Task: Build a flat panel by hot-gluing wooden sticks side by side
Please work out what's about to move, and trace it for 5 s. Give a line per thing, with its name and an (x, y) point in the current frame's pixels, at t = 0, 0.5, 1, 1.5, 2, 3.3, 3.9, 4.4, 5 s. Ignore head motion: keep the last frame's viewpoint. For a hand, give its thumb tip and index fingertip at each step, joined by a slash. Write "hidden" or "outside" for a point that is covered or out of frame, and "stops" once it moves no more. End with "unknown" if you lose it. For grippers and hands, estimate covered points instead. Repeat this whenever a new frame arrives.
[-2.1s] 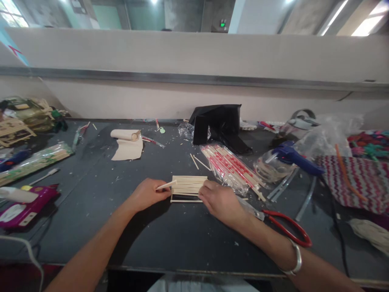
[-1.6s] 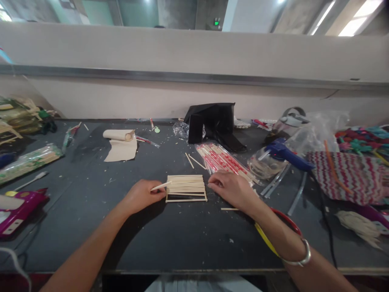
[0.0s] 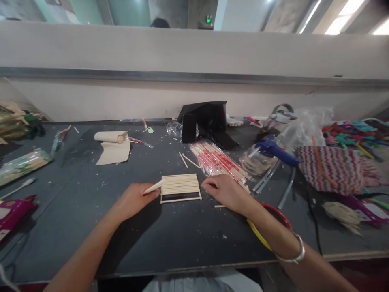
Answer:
small bunch of wooden sticks: (154, 187) (150, 192) (149, 196) (149, 195) (149, 195) (148, 188) (150, 186) (151, 187) (163, 196)
left hand: (159, 191)/(159, 195) (156, 199)/(158, 199) (158, 197)/(161, 198) (159, 196)/(159, 197) (160, 196)/(160, 197) (160, 190)/(159, 191) (161, 188)/(161, 190) (161, 188)/(161, 190) (172, 202)/(177, 200)
right hand: (209, 185)/(206, 194) (209, 199)/(201, 194) (208, 198)/(201, 194) (208, 197)/(199, 193) (206, 196)/(198, 193) (206, 191)/(200, 185) (204, 188)/(195, 184) (204, 189)/(193, 183) (207, 187)/(208, 198)

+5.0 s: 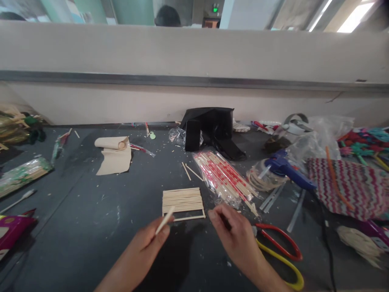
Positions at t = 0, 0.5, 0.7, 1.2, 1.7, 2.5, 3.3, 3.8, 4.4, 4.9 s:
small bunch of wooden sticks: (165, 221) (178, 231) (168, 215) (153, 181) (159, 185) (161, 187) (162, 189) (164, 189) (163, 216) (156, 219)
thin wooden stick: hidden (193, 229) (191, 213) (181, 190) (178, 190) (182, 189) (183, 189) (182, 191) (185, 218) (184, 219)
left hand: (175, 231)/(179, 224) (182, 238)/(186, 244) (175, 221)/(175, 229) (161, 186)/(157, 195) (162, 190)/(155, 200) (162, 190)/(157, 201) (162, 191)/(156, 203) (160, 192)/(157, 203) (161, 221)/(156, 237) (159, 225)/(156, 237)
right hand: (212, 213)/(213, 224) (210, 220)/(207, 228) (211, 207)/(206, 209) (200, 191)/(197, 195) (197, 188)/(197, 196) (208, 186)/(204, 186) (203, 190)/(203, 195) (204, 189)/(205, 195) (211, 215)/(207, 219) (211, 218)/(207, 221)

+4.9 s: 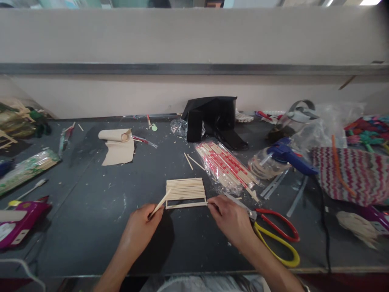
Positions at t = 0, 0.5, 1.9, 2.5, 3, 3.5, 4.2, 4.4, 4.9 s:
blue hot glue gun: (289, 155) (289, 155) (289, 155) (289, 155) (289, 155) (258, 174) (208, 204) (196, 203) (189, 200)
small bunch of wooden sticks: (160, 204) (161, 203) (161, 201) (174, 233) (133, 194) (142, 187) (138, 172) (135, 172) (139, 173)
thin wooden stick: (187, 204) (186, 204) (186, 204) (195, 234) (144, 185) (152, 178) (145, 164) (145, 165) (149, 166)
left hand: (163, 209)/(160, 221) (163, 209)/(156, 223) (165, 206)/(156, 221) (178, 237)/(172, 248) (146, 197)/(148, 202) (152, 190)/(154, 194) (148, 175)/(151, 178) stops
right hand: (212, 203)/(209, 207) (210, 201)/(209, 207) (212, 201)/(209, 209) (212, 225)/(218, 231) (281, 166)/(294, 143) unknown

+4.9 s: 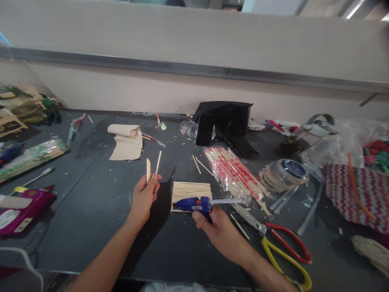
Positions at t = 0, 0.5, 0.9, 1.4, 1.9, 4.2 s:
blue hot glue gun: (198, 205) (198, 204) (198, 204) (198, 204) (215, 206) hidden
right hand: (195, 210)/(198, 223) (195, 209)/(194, 218) (194, 209)/(189, 208) (194, 209)/(188, 202) (213, 213)/(210, 222) unknown

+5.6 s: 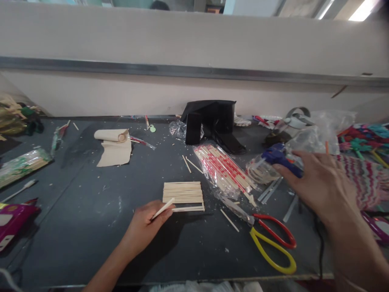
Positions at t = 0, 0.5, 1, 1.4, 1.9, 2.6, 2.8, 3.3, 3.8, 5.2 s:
small bunch of wooden sticks: (163, 208) (163, 203) (156, 202) (158, 200) (158, 201) (159, 202) (159, 202) (158, 202) (158, 203) hidden
thin wooden stick: (187, 209) (182, 209) (180, 205) (180, 203) (183, 204) hidden hidden hidden hidden hidden
left hand: (170, 212)/(175, 210) (169, 209)/(171, 207) (161, 205)/(150, 221) (162, 204)/(152, 220) (161, 205)/(154, 220) (162, 205)/(153, 221) (162, 205)/(153, 221) (160, 208)/(160, 215) (162, 208)/(160, 218) unknown
right hand: (278, 163)/(288, 154) (196, 208)/(194, 212) (195, 204)/(197, 209) (196, 205)/(197, 209) (213, 210)/(209, 208) (208, 209)/(202, 207) (208, 208)/(202, 208) (209, 208)/(207, 204) (206, 211)/(203, 207) (277, 167)/(299, 149)

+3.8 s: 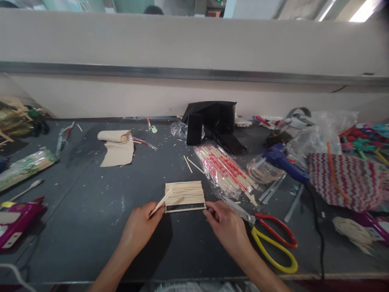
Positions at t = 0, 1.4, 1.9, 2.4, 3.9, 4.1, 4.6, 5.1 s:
blue hot glue gun: (281, 160) (281, 160) (244, 182) (200, 209) (189, 208) (189, 208) (217, 214) (233, 212)
small bunch of wooden sticks: (160, 203) hidden (140, 179) hidden (142, 180) stops
right hand: (208, 210)/(204, 206) (277, 167)/(299, 149) unknown

